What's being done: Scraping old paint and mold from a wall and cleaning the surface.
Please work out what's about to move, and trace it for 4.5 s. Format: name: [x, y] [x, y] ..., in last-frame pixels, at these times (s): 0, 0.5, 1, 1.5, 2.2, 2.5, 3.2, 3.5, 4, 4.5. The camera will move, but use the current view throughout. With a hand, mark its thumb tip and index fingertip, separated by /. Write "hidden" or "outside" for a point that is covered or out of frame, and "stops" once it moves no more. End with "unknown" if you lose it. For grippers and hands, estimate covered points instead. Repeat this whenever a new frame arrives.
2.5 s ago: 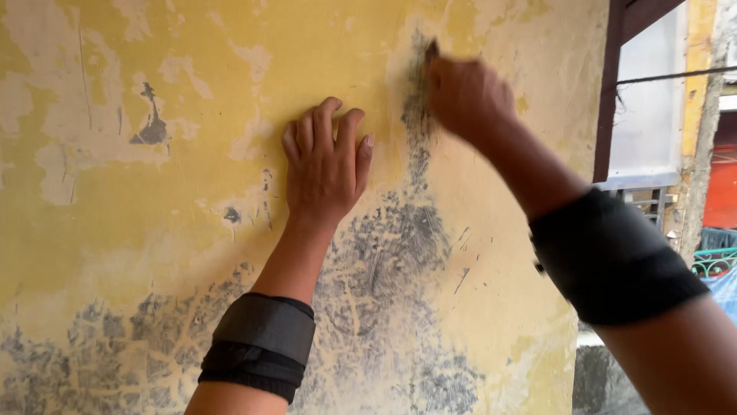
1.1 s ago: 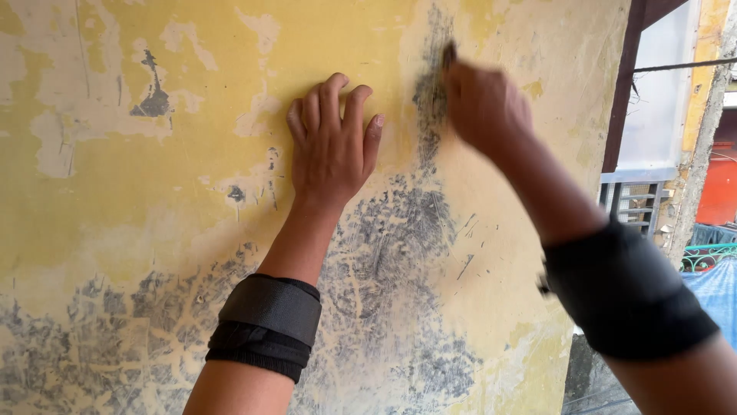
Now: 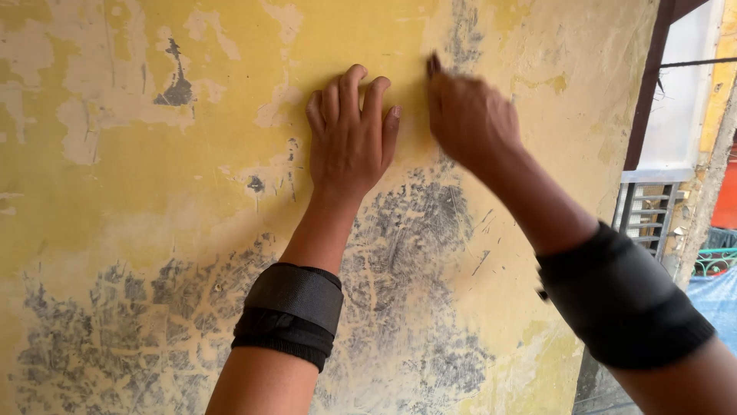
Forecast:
folded brown sandpaper: [434, 69] [468, 166] [462, 110] [432, 97] [424, 91] [415, 90] [456, 145] [472, 161] [468, 144] [470, 140]
left hand: [396, 108]/[380, 83] [401, 104]/[385, 79] [418, 130]/[404, 85] [447, 170]/[443, 90] [438, 154]/[430, 98] [424, 139]/[412, 101] [480, 224]/[457, 159] [496, 240]/[471, 165] [514, 234]/[463, 151] [495, 236]/[463, 147]
right hand: [437, 81]/[447, 101] [471, 186]/[487, 189] [457, 109]/[464, 118] [450, 115]/[437, 115] [543, 72]/[553, 25] [542, 76]/[548, 34] [545, 86]/[552, 46] [545, 89]/[554, 48] [545, 90]/[552, 51] [542, 95]/[547, 56]

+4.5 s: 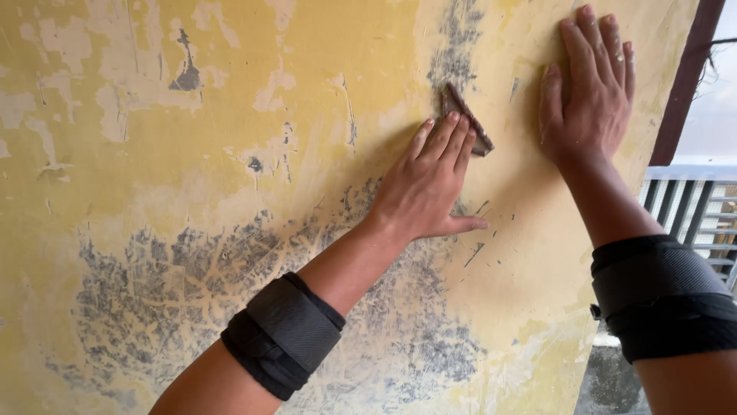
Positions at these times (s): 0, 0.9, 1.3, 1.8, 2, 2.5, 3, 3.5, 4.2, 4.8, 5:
folded brown sandpaper: [466, 121] [454, 137] [449, 152] [455, 128] [454, 93] [467, 119] [462, 122] [462, 120] [456, 97] [463, 130] [465, 120]
left hand: [488, 227]/[460, 128] [501, 266]/[501, 145] [449, 196]/[445, 163] [440, 138]/[442, 134] [446, 122]/[448, 120] [453, 137]/[453, 136] [444, 193]/[458, 135] [481, 223]/[468, 128] [506, 209]/[461, 108] [526, 239]/[467, 133] [529, 228]/[470, 125]
right hand: [558, 68]/[569, 19] [552, 73]/[560, 30] [553, 73]/[562, 29] [555, 71]/[564, 27] [561, 71]/[569, 28] [559, 77]/[565, 39] [556, 74]/[563, 34] [559, 79]/[564, 40] [557, 93]/[566, 52] [559, 81]/[565, 43] [563, 76]/[569, 37]

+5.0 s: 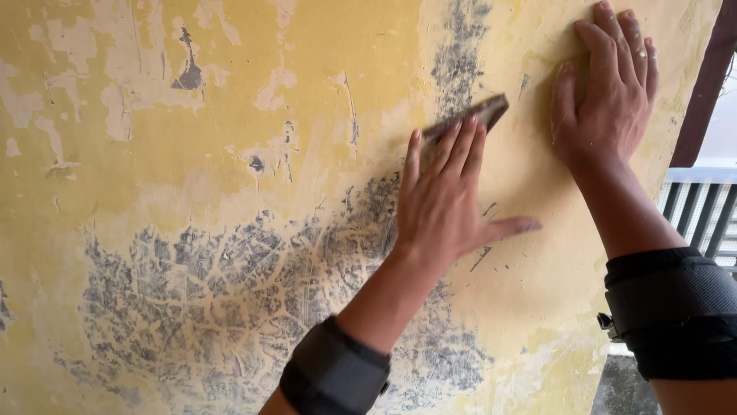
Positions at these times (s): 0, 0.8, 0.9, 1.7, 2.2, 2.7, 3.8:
folded brown sandpaper: [469, 119] [475, 121] [469, 145] [484, 81] [484, 82] [491, 52] [494, 30]
left hand: [538, 234]/[475, 124] [486, 176]/[465, 129] [462, 170]/[461, 151] [540, 179]/[480, 91] [541, 193]/[482, 88] [550, 168]/[488, 61] [546, 164]/[482, 41]

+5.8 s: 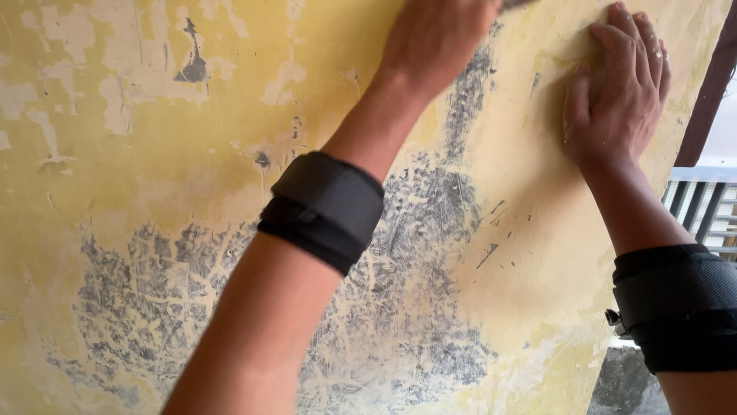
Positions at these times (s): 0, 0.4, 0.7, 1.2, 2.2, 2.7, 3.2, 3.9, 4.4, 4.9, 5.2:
folded brown sandpaper: hidden [474, 79] [480, 164] [471, 170] [463, 162] [456, 165] [456, 181] [456, 183] [439, 163] [441, 153] [467, 148]
right hand: [592, 77]/[597, 34] [583, 76]/[592, 33] [579, 75]/[586, 37] [579, 78]/[580, 35] [579, 85]/[585, 50] unknown

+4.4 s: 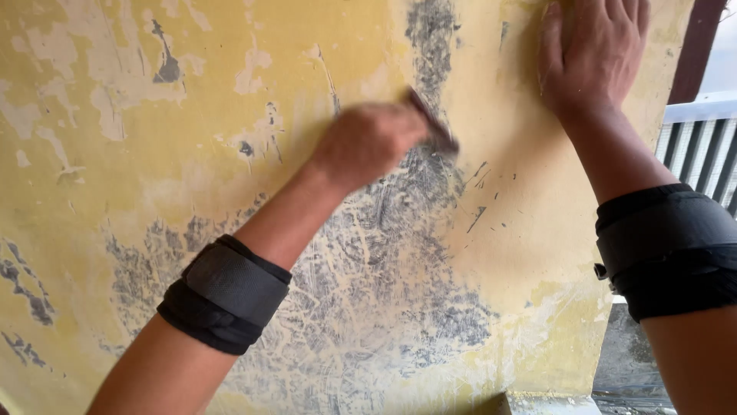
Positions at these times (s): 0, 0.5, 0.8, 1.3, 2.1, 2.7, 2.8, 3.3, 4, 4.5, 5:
folded brown sandpaper: [432, 121] [431, 109] [458, 101] [466, 74] [484, 55] [492, 28] [499, 64] [441, 218] outside outside outside
orange-yellow sponge: hidden hidden hidden hidden hidden hidden hidden hidden outside outside [567, 350]
left hand: [416, 135]/[415, 144] [409, 112]/[422, 122] [441, 107]/[451, 112] [445, 79]/[456, 89] [458, 62]/[469, 73] [472, 32]/[472, 33] [481, 63]/[487, 72] [426, 233]/[434, 227] outside outside outside
right hand: [566, 20]/outside [569, 16]/outside [570, 15]/outside [568, 13]/outside [581, 15]/outside [577, 14]/outside [578, 8]/outside [565, 28]/outside outside outside outside

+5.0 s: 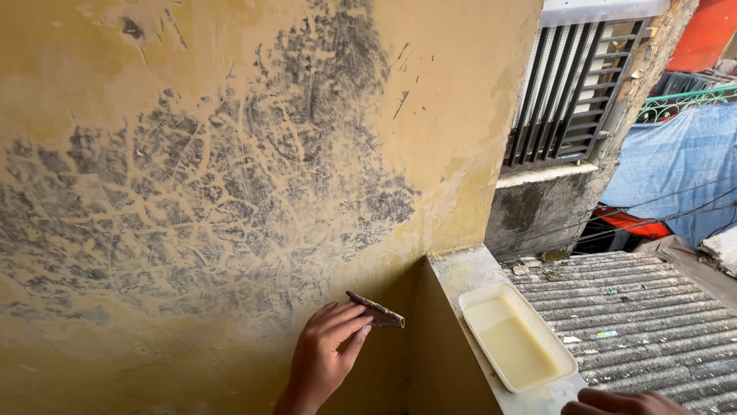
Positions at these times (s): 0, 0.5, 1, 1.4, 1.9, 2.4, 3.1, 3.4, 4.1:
folded brown sandpaper: [377, 311] [348, 168] [306, 126] [328, 142] [345, 169] [345, 174] [353, 164] [356, 162] [346, 146]
orange-yellow sponge: [477, 220] [427, 119] [381, 187] [426, 3] [399, 138] [404, 195] [469, 112] [456, 167] [392, 99]
left hand: [366, 327]/[367, 315] [343, 190]/[342, 179] [303, 148]/[302, 135] [322, 166]/[323, 151] [338, 188]/[340, 175] [337, 194]/[338, 180] [347, 186]/[349, 173] [346, 185]/[349, 171] [340, 171]/[342, 156]
right hand: outside/[583, 412] [425, 145]/[422, 118] [389, 194]/[369, 188] [420, 21]/[426, 6] [428, 139]/[391, 144] [422, 193]/[400, 193] [480, 128]/[461, 121] [474, 160]/[455, 153] [407, 97]/[383, 97]

